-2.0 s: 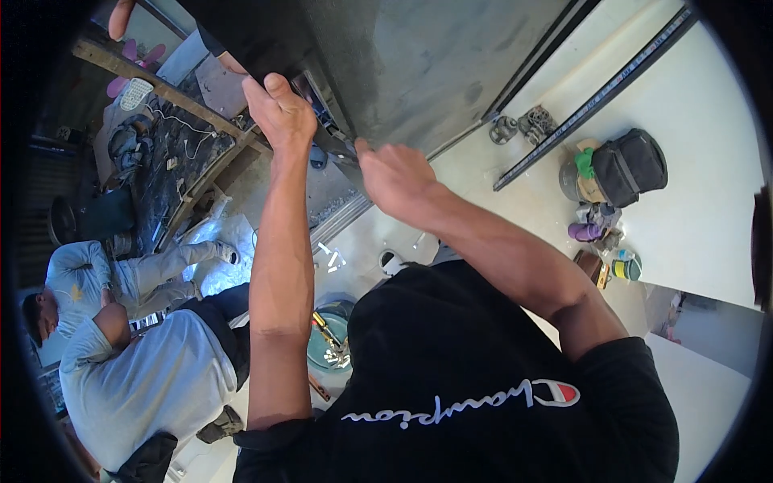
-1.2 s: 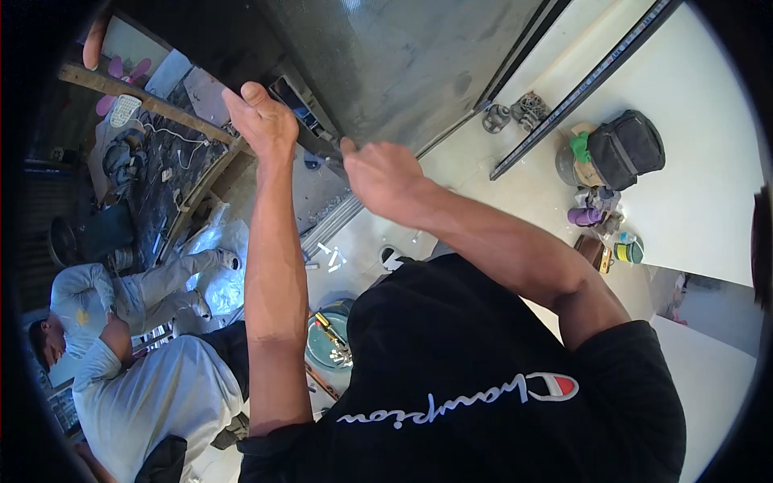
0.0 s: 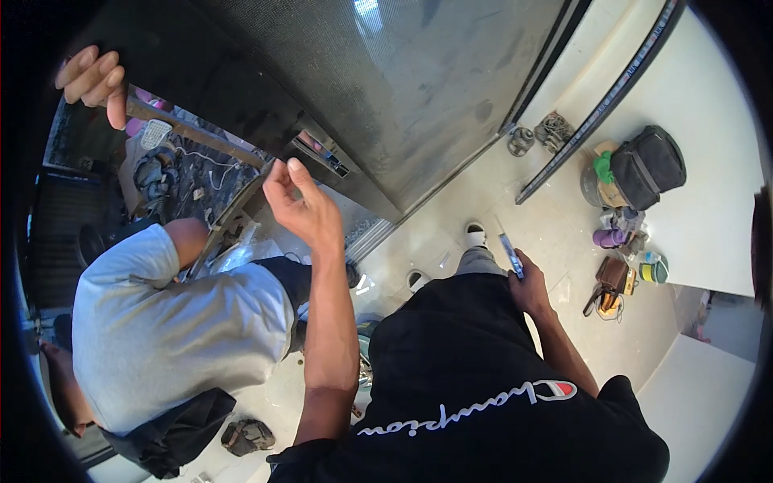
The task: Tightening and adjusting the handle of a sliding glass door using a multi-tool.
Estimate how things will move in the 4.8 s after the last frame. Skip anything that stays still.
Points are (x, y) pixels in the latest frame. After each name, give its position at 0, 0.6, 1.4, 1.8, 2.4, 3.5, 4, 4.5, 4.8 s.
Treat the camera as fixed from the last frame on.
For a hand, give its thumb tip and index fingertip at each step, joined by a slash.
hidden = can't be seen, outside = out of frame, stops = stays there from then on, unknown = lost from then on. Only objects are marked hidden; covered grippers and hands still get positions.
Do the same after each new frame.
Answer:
silver folding multi-tool: (513, 258) (506, 192) (479, 205) (471, 200) (467, 204) (482, 166) (395, 153) (369, 203) (350, 194)
black-framed sliding door: hidden hidden hidden hidden hidden (302, 113) (320, 142) (310, 149) (301, 155)
left hand: (291, 159)/(283, 164) (285, 158)/(287, 175) (294, 148)/(291, 164) (295, 147)/(293, 162) (295, 147)/(292, 163) (334, 116)/(329, 129) (302, 124)/(286, 131) (288, 134)/(281, 140) (258, 108)/(252, 119)
right hand: (512, 273)/(516, 248) (511, 209)/(508, 190) (486, 220)/(479, 203) (479, 217)/(471, 199) (471, 218)/(469, 204) (471, 184)/(480, 178) (385, 178)/(395, 151) (385, 222)/(373, 185) (364, 213)/(358, 177)

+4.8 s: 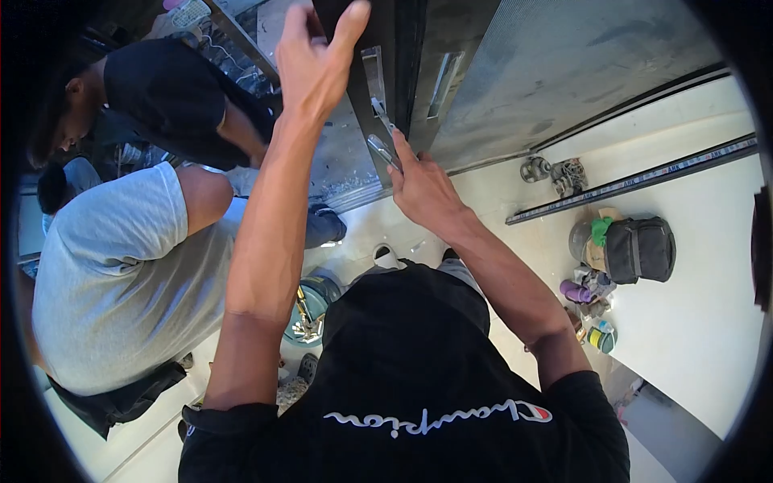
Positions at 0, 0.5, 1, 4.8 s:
black-framed sliding door: (374, 82) (372, 95) (382, 97) hidden
left hand: (362, 10)/(337, 20) outside outside unknown
right hand: (393, 171)/(402, 132) (384, 163)/(396, 132) (387, 171)/(395, 136) (377, 169)/(391, 130)

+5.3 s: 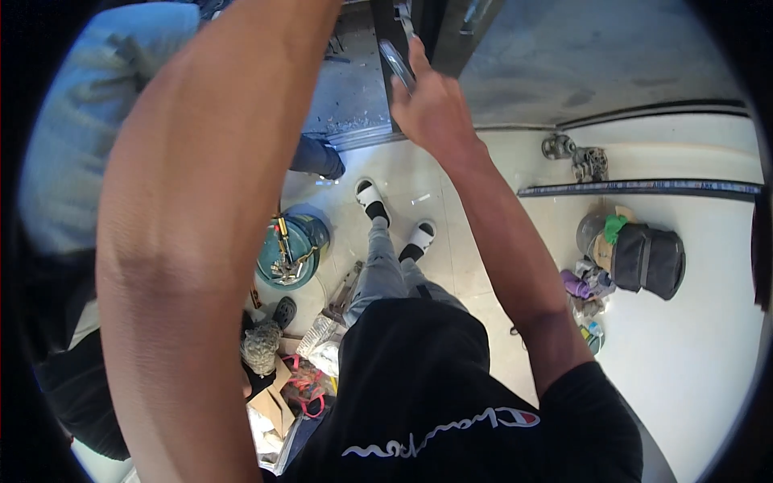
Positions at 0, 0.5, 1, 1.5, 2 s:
silver folding multi-tool: (401, 58) (406, 64) (464, 162) (469, 286) (474, 274)
black-framed sliding door: hidden (398, 14) outside stops
right hand: (395, 84)/(416, 45) (399, 82)/(421, 42) (465, 185)/(470, 176) (502, 227)/(480, 255) (503, 229)/(482, 250)

